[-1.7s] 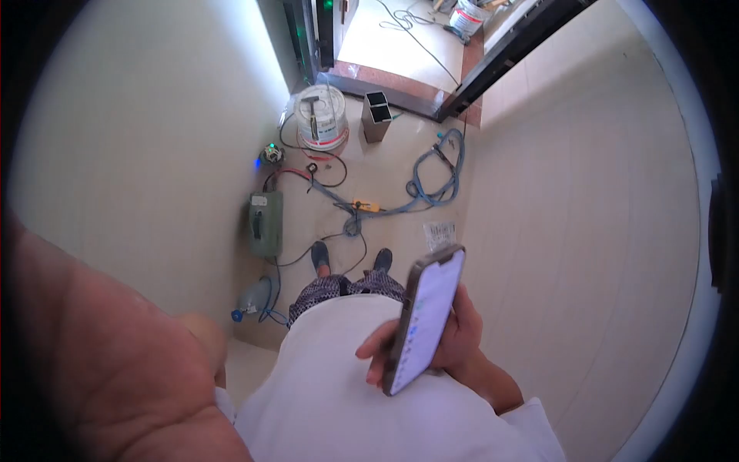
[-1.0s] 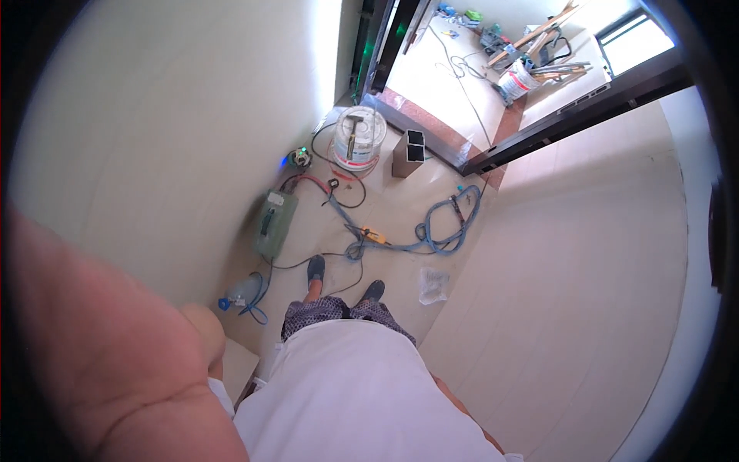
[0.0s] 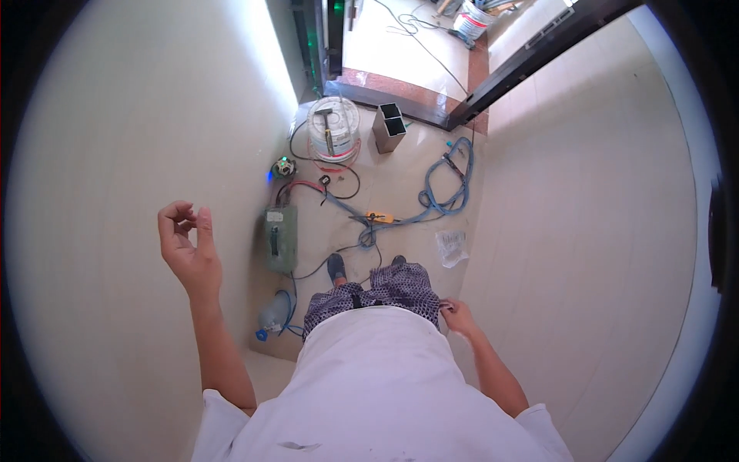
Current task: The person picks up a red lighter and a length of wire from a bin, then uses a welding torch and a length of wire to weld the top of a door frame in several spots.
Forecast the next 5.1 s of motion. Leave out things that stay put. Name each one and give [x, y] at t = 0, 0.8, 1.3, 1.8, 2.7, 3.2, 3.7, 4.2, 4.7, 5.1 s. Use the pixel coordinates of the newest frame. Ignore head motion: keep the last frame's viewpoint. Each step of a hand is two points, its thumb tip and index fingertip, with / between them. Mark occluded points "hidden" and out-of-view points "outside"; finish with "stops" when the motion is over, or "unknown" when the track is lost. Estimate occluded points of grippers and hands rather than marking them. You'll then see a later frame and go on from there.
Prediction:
left hand: [206, 207]/[195, 207] [319, 252]/[312, 254] [403, 155]/[396, 160] [406, 68]/[403, 71] outside outside outside outside outside outside
right hand: [441, 309]/[437, 301] [513, 223]/[510, 216] [492, 102]/[487, 100] [474, 32]/[473, 33] outside outside/[460, 2] outside outside outside outside

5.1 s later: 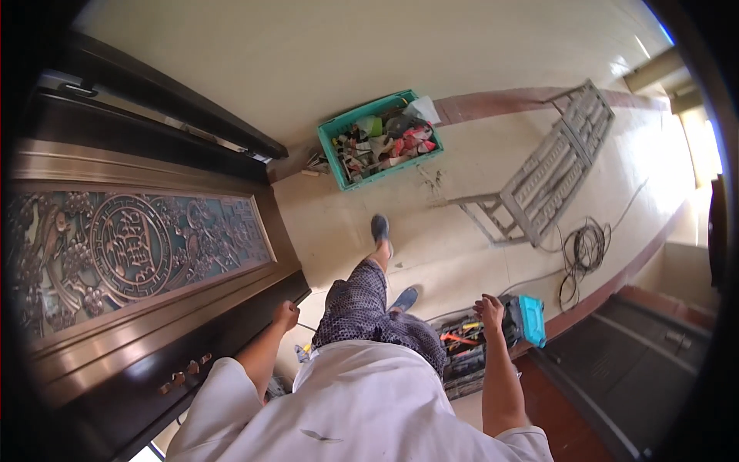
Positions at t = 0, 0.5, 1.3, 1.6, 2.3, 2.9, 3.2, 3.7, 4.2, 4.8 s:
thin metal filler wire: hidden hidden [397, 114] [404, 122] [402, 127] [396, 131] [382, 142] [338, 169] [351, 173] [356, 244]
left hand: [297, 306]/[295, 307] [367, 188]/[366, 194] [396, 138]/[402, 143] [398, 124]/[406, 127] [402, 131]/[406, 130] [386, 129]/[392, 133] [361, 143]/[366, 144] [299, 183]/[306, 186] [356, 181]/[359, 179] [381, 267]/[374, 259]
right hand: [484, 297]/[482, 294] [428, 150]/[429, 151] [402, 116]/[402, 117] [410, 126]/[407, 123] [408, 129]/[407, 125] [407, 133]/[406, 129] [393, 137]/[387, 135] [398, 126]/[389, 123] [337, 158]/[342, 170] [301, 202]/[317, 208]

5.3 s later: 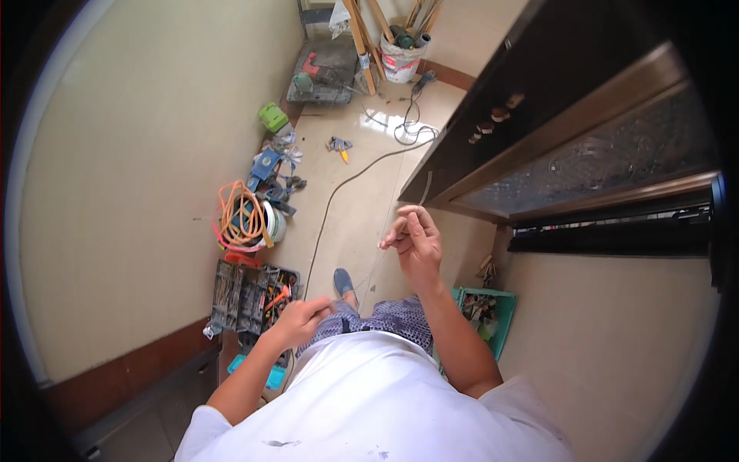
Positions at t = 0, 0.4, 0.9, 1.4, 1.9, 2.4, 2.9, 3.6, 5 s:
thin metal filler wire: [364, 277] [312, 176] [304, 66] [367, 13] [466, 11] [537, 44] [595, 91] [639, 153] [641, 161]
left hand: [329, 312]/[332, 310] [292, 231]/[295, 241] [277, 103]/[279, 115] [333, 20]/[329, 28] [437, 1]/[431, 6] [522, 34]/[518, 34] [582, 84]/[580, 81] [640, 151]/[638, 152] [642, 162]/[641, 161]
right hand: [415, 215]/[398, 215] [365, 104]/[354, 100] [361, 20]/[350, 19] [440, 11]/[437, 8] [526, 38]/[527, 37] [586, 89]/[588, 88] [632, 131]/[633, 134] [659, 186]/[658, 191] [639, 156]/[638, 160]

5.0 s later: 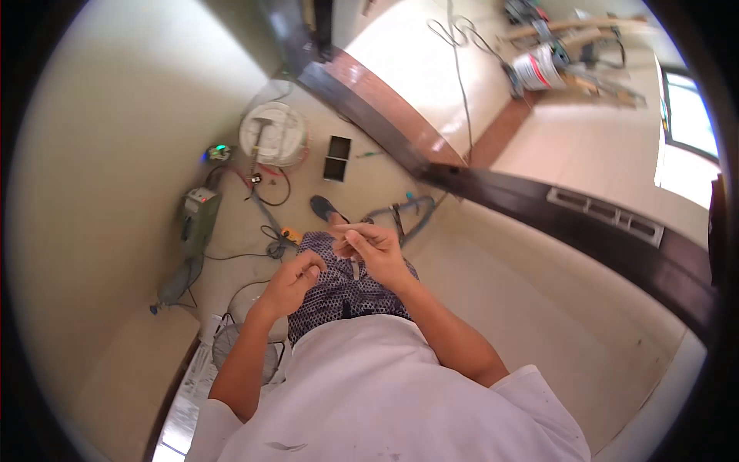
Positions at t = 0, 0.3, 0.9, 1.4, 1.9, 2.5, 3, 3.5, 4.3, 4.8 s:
thin metal filler wire: [328, 254] [351, 245] [313, 245] [307, 250] [328, 239] [441, 282] [684, 356] hidden [687, 362] hidden
TIG welding torch with blue hose: [397, 218] [397, 218] [397, 218] [392, 220] [431, 258] [581, 429] [634, 399] [655, 387] [664, 373] hidden
left hand: [322, 267]/[326, 270] [340, 244]/[339, 247] [316, 246]/[313, 247] [307, 250]/[306, 252] [328, 247]/[327, 239] [477, 234]/[476, 223] [687, 357]/[681, 356] unknown
right hand: [352, 232]/[339, 226] [374, 254]/[369, 250] [395, 240]/[400, 240] [390, 230]/[396, 227] [426, 265]/[416, 265] [570, 429]/[578, 413] [624, 408]/[636, 389] [648, 397]/[650, 386] [662, 375]/[662, 369] unknown

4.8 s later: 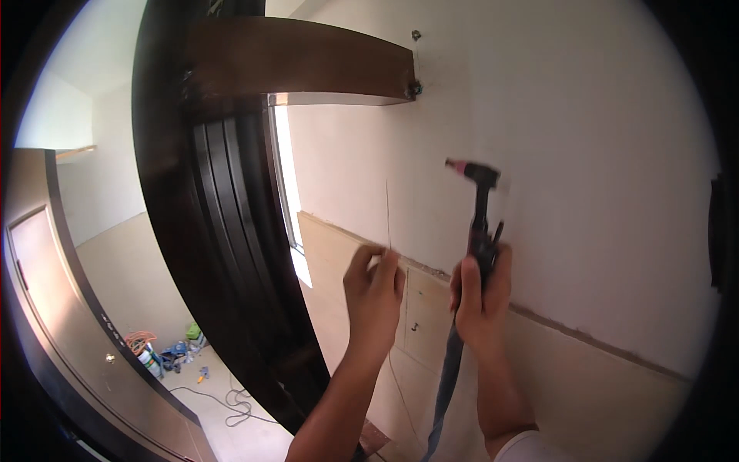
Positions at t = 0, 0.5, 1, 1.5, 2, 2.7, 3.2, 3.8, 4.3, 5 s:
thin metal filler wire: [389, 277] [405, 222] [410, 227] [410, 230] [411, 252] [416, 251] [421, 248] [420, 248] [418, 252] [410, 248]
TIG welding torch with blue hose: [479, 231] [466, 116] [456, 114] [437, 118] [437, 131] [437, 130] [439, 120] [443, 117] [441, 127] [431, 125]
left hand: [393, 251]/[398, 259] [407, 134]/[412, 141] [416, 138]/[420, 145] [417, 137]/[420, 144] [413, 131]/[416, 136] [419, 140]/[416, 144] [421, 136]/[423, 141] [419, 133]/[424, 138] [421, 132]/[420, 134] [404, 132]/[409, 139]
right hand: [467, 256]/[471, 258] [462, 142]/[476, 129] [457, 142]/[473, 103] [443, 145]/[449, 106] [441, 153]/[439, 114] [443, 155]/[443, 110] [448, 148]/[451, 107] [448, 142]/[455, 105] [446, 157]/[448, 114] [436, 152]/[439, 114]

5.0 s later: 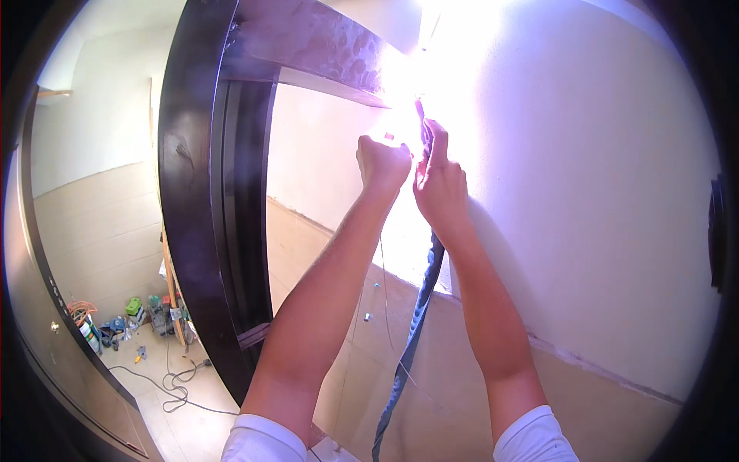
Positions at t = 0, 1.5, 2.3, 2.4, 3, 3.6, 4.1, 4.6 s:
thin metal filler wire: [381, 243] [383, 244] [390, 244] [392, 245] [384, 246] [377, 287] [316, 403] [297, 417]
TIG welding torch with blue hose: [425, 136] [431, 139] [439, 138] [439, 139] [434, 143] [464, 191] [400, 315] [363, 333]
left hand: [396, 137]/[398, 144] [394, 145]/[394, 147] [410, 137]/[414, 145] [414, 141]/[416, 148] [396, 133]/[398, 140] [381, 302]/[379, 305] [312, 410]/[313, 407] [304, 440]/[305, 435]
right hand: [423, 161]/[433, 128] [427, 167]/[437, 130] [437, 161]/[452, 127] [438, 164]/[453, 130] [432, 168]/[440, 136] [455, 207]/[484, 179] [396, 327]/[411, 302] [359, 342]/[367, 316]

